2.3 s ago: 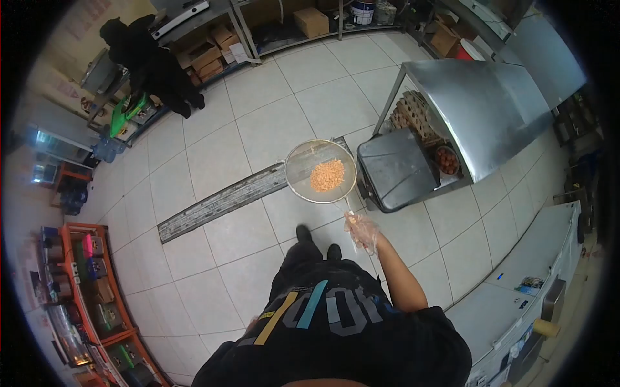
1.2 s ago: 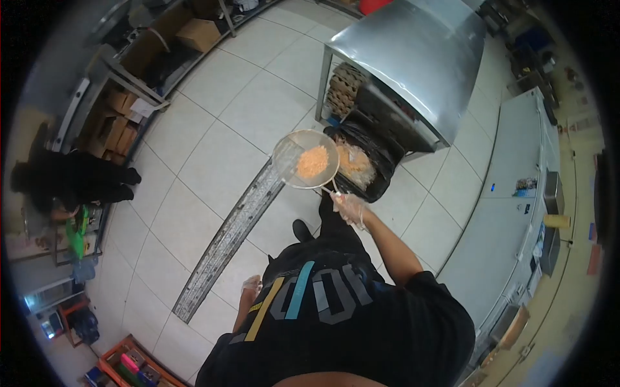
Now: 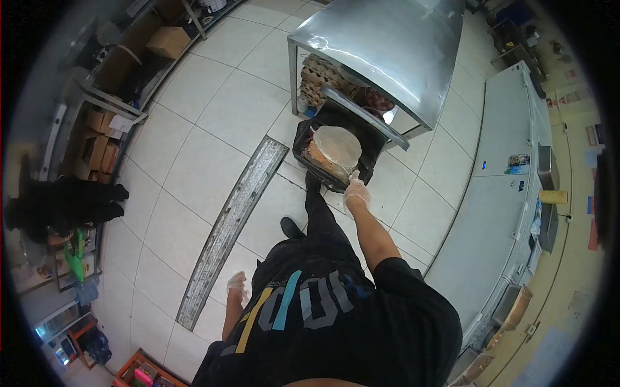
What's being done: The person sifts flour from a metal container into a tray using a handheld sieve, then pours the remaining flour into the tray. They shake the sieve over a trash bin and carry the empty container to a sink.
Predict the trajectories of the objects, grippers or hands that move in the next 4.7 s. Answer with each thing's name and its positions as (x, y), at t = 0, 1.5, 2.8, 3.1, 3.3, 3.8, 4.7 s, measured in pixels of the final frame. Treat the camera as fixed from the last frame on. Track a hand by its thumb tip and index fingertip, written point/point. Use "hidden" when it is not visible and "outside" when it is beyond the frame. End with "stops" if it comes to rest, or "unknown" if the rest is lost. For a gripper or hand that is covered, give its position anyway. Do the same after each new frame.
round wire mesh sieve: (336, 150) (414, 324) (402, 382) (406, 386) (396, 385) outside (521, 310)
deep steel container with flour residue: hidden (458, 386) (478, 384) (480, 386) (479, 386) outside (553, 318)
left hand: (243, 271)/(243, 269) (307, 233)/(307, 229) (471, 352)/(473, 350) (474, 352)/(476, 351) (475, 356)/(477, 355) (478, 358)/(480, 356) (562, 300)/(564, 298)
right hand: (355, 173)/(357, 180) (378, 346)/(374, 336) (394, 375)/(391, 370) (398, 378)/(396, 372) (386, 371)/(391, 373) (389, 381)/(388, 374) (508, 314)/(506, 312)

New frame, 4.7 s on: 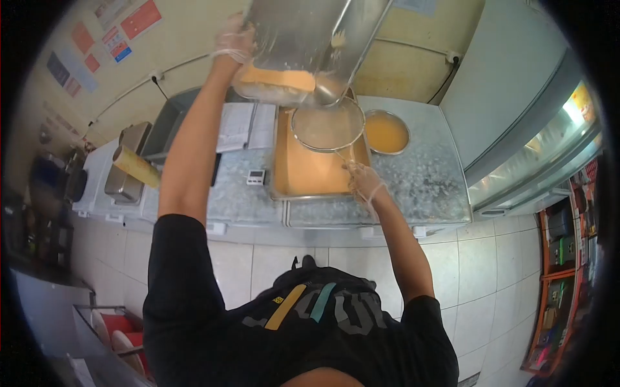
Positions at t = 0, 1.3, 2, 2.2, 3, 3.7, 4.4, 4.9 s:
round wire mesh sieve: (327, 124) (314, 112) (323, 121) (322, 109) (317, 113) (329, 117) (339, 115) (283, 370)
deep steel container with flour residue: (305, 50) (354, 22) (348, 4) (320, 2) (210, 43) (150, 251) outside outside
left hand: (251, 24)/(246, 18) (271, 43)/(276, 28) (263, 39)/(270, 20) (261, 23)/(259, 4) (170, 41)/(158, 27) (169, 328)/(148, 326) outside outside
right hand: (348, 166)/(345, 166) (334, 157)/(327, 156) (338, 158)/(335, 153) (340, 159)/(336, 155) (335, 156)/(334, 149) (352, 149)/(350, 149) (370, 150)/(364, 155) (353, 353)/(348, 345)

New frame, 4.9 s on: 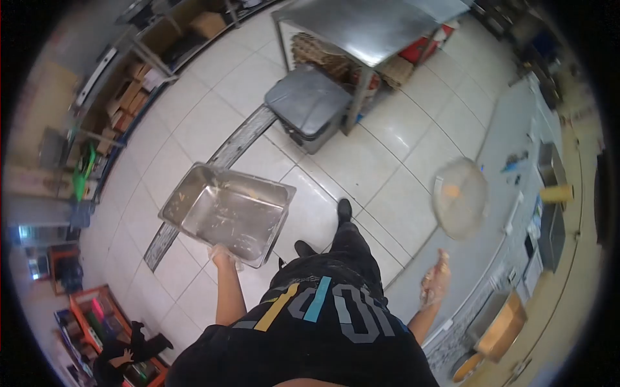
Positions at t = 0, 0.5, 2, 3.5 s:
round wire mesh sieve: (460, 198) (269, 97) (295, 92) outside
deep steel container with flour residue: (231, 213) (232, 260) (237, 274) (192, 49)
left hand: (213, 243)/(211, 238) (239, 278)/(240, 277) (244, 292)/(244, 294) (185, 55)/(184, 57)
right hand: (439, 259)/(430, 253) (307, 119)/(302, 124) (308, 114)/(312, 116) outside

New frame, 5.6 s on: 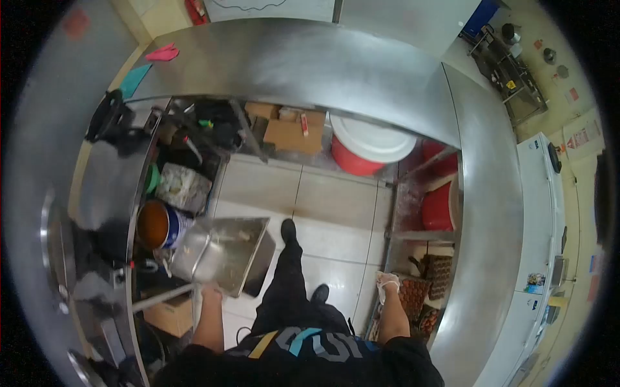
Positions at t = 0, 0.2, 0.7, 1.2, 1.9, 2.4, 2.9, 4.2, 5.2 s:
deep steel container with flour residue: (221, 254) (242, 272) (304, 349) outside outside outside (497, 366) (539, 174) (504, 71)
left hand: (208, 276)/(211, 274) (217, 289)/(220, 286) (287, 351)/(293, 352) outside outside outside (487, 374)/(486, 373) (537, 183)/(536, 181) (500, 69)/(498, 66)
right hand: (381, 276)/(382, 276) (372, 337)/(370, 336) outside outside outside outside (489, 386)/(485, 386) (534, 255)/(531, 255) (517, 165)/(516, 166)

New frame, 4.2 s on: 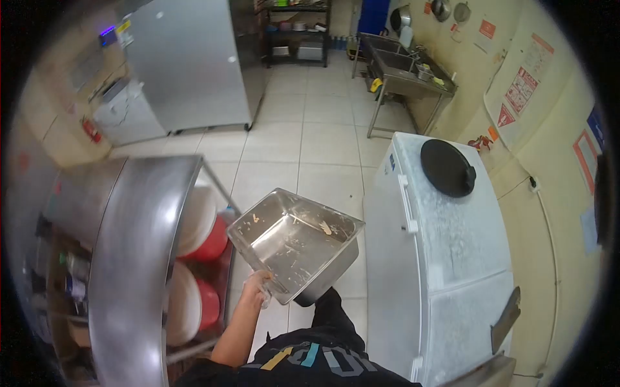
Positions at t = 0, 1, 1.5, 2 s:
deep steel container with flour residue: (295, 244) (301, 60) (326, 33) (356, 24)
left hand: (269, 273)/(267, 267) (281, 63)/(280, 60) (310, 31)/(311, 29) (343, 19)/(346, 19)
right hand: (364, 368)/(366, 364) (352, 202)/(353, 203) (361, 93)/(363, 94) (375, 60)/(375, 62)

